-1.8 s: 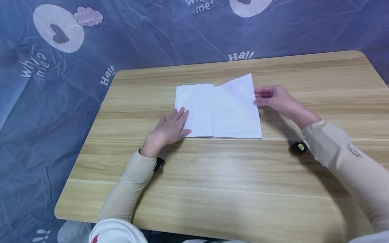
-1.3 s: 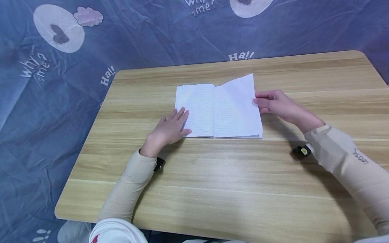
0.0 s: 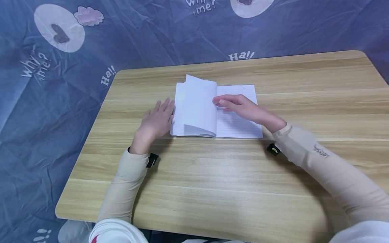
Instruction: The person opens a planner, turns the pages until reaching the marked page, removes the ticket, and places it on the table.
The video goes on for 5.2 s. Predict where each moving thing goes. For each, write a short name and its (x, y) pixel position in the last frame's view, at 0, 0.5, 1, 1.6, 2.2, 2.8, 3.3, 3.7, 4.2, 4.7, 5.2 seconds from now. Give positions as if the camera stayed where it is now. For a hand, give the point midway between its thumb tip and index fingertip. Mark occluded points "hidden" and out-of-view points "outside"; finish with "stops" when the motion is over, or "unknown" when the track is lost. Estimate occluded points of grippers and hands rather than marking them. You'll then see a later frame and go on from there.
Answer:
left hand: (177, 107) (193, 114) unknown
right hand: (221, 101) (213, 115) (218, 109) (231, 93) (233, 88) (239, 85) (251, 81) (256, 88) (258, 98) (259, 101) (249, 92)

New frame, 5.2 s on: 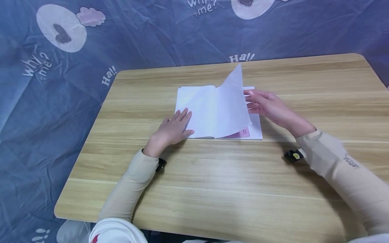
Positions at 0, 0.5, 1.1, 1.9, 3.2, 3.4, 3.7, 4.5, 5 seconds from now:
pink paper ticket: (243, 134) (243, 134) (243, 134) (243, 134) (231, 116) (233, 115) (241, 114) (262, 112) (276, 112)
right hand: (250, 92) (228, 101) (213, 118) (221, 109) (242, 94) (244, 93) (252, 92) (276, 88) (289, 88)

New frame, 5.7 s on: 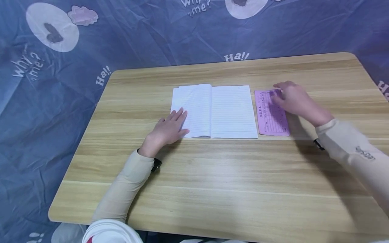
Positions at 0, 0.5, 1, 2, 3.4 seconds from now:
right hand: (278, 91) (251, 130) (251, 132) (242, 123) unknown

